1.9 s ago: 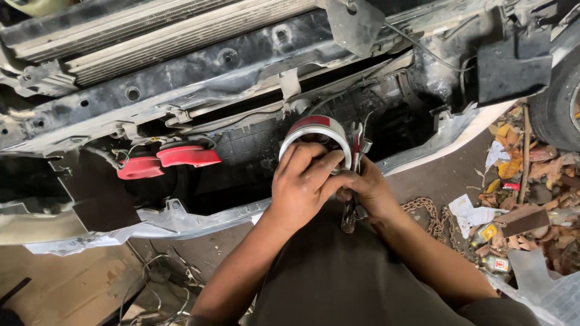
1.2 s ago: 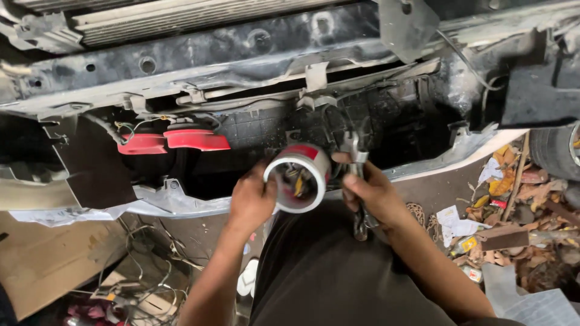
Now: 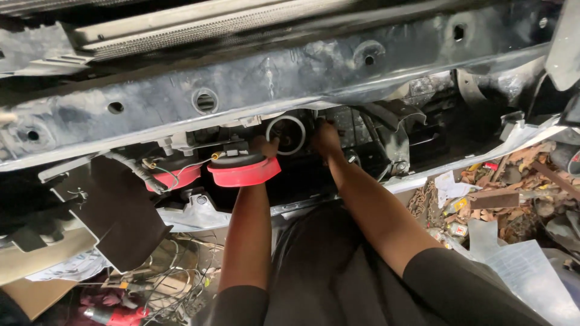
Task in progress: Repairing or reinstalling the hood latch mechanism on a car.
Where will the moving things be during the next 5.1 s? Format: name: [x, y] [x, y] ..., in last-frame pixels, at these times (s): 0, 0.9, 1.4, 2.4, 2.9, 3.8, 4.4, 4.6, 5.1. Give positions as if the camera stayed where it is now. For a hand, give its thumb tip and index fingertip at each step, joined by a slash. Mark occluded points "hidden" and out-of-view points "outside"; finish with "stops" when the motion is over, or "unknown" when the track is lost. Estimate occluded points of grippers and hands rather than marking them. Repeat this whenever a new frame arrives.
silver combination wrench: hidden [306, 118] [310, 106] [360, 165] [375, 136] [400, 134] [488, 127] [567, 83] [531, 110]
gray metal hood latch assembly: [565, 50] [565, 50] [565, 50] [565, 50] [565, 50] [565, 50] [565, 50] outside [513, 25]
left hand: [277, 138]/[264, 143] [272, 141]/[259, 135] [287, 167]/[275, 156] [370, 188]/[344, 150] [351, 83]/[344, 73] [375, 108]/[368, 90] [331, 86]/[328, 75] [347, 104]/[338, 80] [395, 124]/[385, 85]
right hand: [315, 129]/[318, 126] [320, 122]/[340, 116] [301, 118]/[308, 121] [349, 188]/[355, 179] [372, 130]/[368, 129] [407, 134]/[395, 126] [495, 119]/[473, 118] [566, 73]/[530, 80] [507, 103]/[502, 119]

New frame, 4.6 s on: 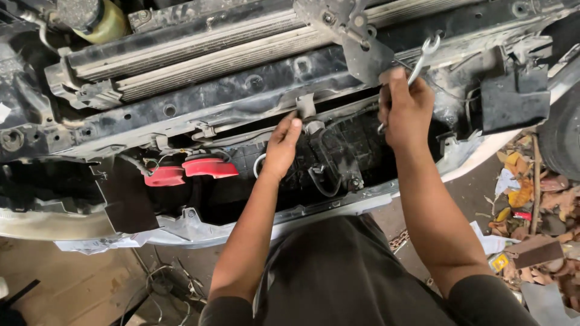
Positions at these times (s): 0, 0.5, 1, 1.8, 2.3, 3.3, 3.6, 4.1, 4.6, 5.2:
silver combination wrench: [411, 80] [404, 102] [387, 112] [367, 98] [372, 101] [388, 101] [386, 102] [393, 101] [429, 63] [417, 71]
gray metal hood latch assembly: [352, 32] [347, 51] [335, 106] [321, 103] [324, 106] [335, 106] [334, 107] [329, 100] [375, 24] [381, 42]
left hand: [297, 122]/[297, 113] [293, 108]/[292, 93] [288, 119]/[288, 125] [286, 117]/[289, 118] [289, 114]/[298, 118] [316, 134]/[303, 122] [314, 126]/[305, 121] [280, 123]/[285, 118] [318, 19]/[312, 21] [312, 134]/[302, 129]
right hand: [397, 72]/[387, 81] [379, 98]/[388, 111] [367, 123]/[367, 116] [348, 108]/[353, 103] [351, 109]/[354, 105] [360, 106]/[361, 100] [359, 107]/[359, 102] [361, 105]/[362, 106] [405, 53]/[402, 70] [408, 58]/[396, 69]

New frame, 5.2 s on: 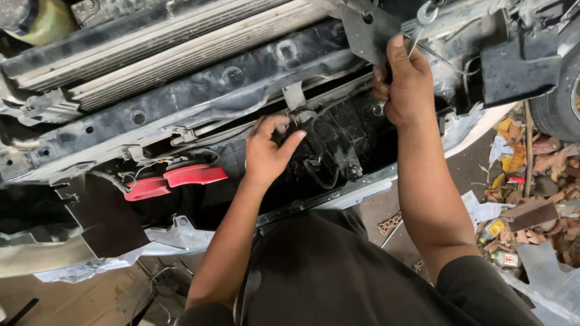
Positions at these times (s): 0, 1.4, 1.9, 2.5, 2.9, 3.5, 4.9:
silver combination wrench: [410, 51] [324, 128] [320, 126] [318, 124] [318, 124] [319, 117] [296, 167]
left hand: [302, 132]/[291, 127] [294, 125]/[290, 122] [283, 113]/[283, 111] [295, 95]/[293, 89] [297, 97]/[295, 91] [299, 113]/[290, 98] [303, 116]/[284, 89]
right hand: [399, 38]/[386, 50] [309, 118]/[307, 122] [306, 120]/[310, 120] [312, 120]/[313, 119] [314, 117]/[310, 120] [311, 121]/[305, 122] [301, 153]/[292, 148]

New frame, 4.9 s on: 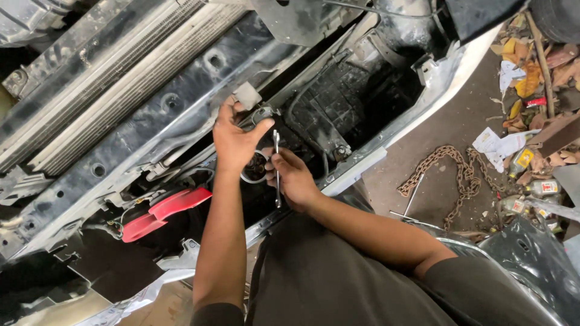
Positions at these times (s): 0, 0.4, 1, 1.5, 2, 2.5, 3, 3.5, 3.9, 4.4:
silver combination wrench: [276, 168] [289, 158] [324, 174] [308, 190] [252, 169] [249, 174] stops
Y-shaped socket wrench: hidden hidden [289, 159] [304, 160] [235, 231] [245, 220] [257, 214] [256, 214] [261, 215] [262, 215]
left hand: [266, 118]/[238, 97] [260, 137]/[243, 121] [294, 170]/[293, 173] [295, 158]/[297, 157] [238, 236]/[237, 230] [247, 227]/[246, 222] [258, 222]/[257, 215] [258, 221]/[259, 215] stops
right hand: [277, 154]/[268, 151] [288, 152]/[281, 145] [329, 168]/[317, 158] [313, 191]/[300, 174] [264, 179]/[258, 172] [254, 167]/[249, 163] [256, 113]/[250, 118] [246, 117]/[246, 116] [243, 115]/[243, 112] [243, 120]/[243, 114]

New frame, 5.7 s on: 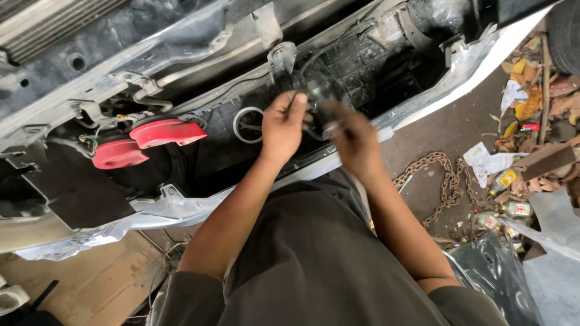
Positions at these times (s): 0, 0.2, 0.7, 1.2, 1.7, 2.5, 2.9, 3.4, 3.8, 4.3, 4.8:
Y-shaped socket wrench: [324, 109] [381, 104] [377, 121] [311, 109] [290, 92] [292, 88] [303, 90] [298, 86] [303, 86] [303, 86] [296, 94]
left hand: [305, 100]/[308, 104] [323, 127]/[321, 116] [336, 134]/[329, 140] [308, 118]/[309, 107] [288, 70]/[296, 67] [283, 60]/[294, 63] [291, 65]/[304, 69] [288, 65]/[299, 68] [262, 71]/[268, 75] [269, 43]/[279, 24] [257, 40]/[274, 31]
right hand: [329, 128]/[333, 109] [375, 109]/[373, 97] [379, 124]/[374, 125] [312, 113]/[309, 102] [291, 96]/[293, 79] [296, 98]/[305, 78] [317, 88]/[300, 96] [299, 92]/[301, 81] [302, 87]/[298, 78] [301, 83]/[300, 74] [303, 86]/[285, 101]

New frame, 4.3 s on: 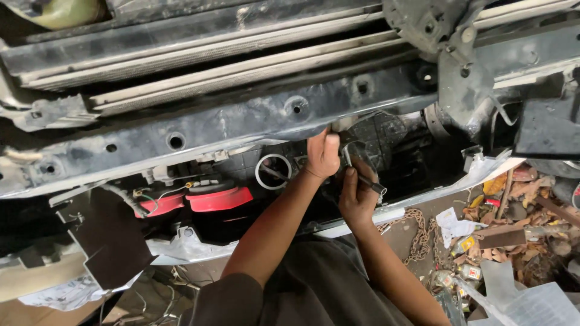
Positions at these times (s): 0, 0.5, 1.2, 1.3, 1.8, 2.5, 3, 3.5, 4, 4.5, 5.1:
Y-shaped socket wrench: [353, 172] [342, 174] [343, 178] [344, 176] [340, 175] [343, 179] [336, 173] [336, 169] [328, 168] [332, 170] [334, 165]
left hand: [334, 134]/[343, 115] [322, 128]/[337, 120] [322, 132]/[333, 122] [323, 132]/[330, 119] [322, 129]/[342, 125] [342, 141]/[336, 118] [334, 134]/[341, 127] [338, 130]/[340, 111] [335, 129]/[335, 112] stops
right hand: [352, 170]/[350, 159] [350, 170]/[329, 178] [341, 182]/[342, 172] [348, 177]/[341, 171] [343, 176]/[335, 164] [336, 177]/[346, 155] [349, 166]/[342, 154] [329, 188]/[331, 177] [333, 169]/[323, 164] [327, 192]/[326, 178] [345, 163]/[322, 173]

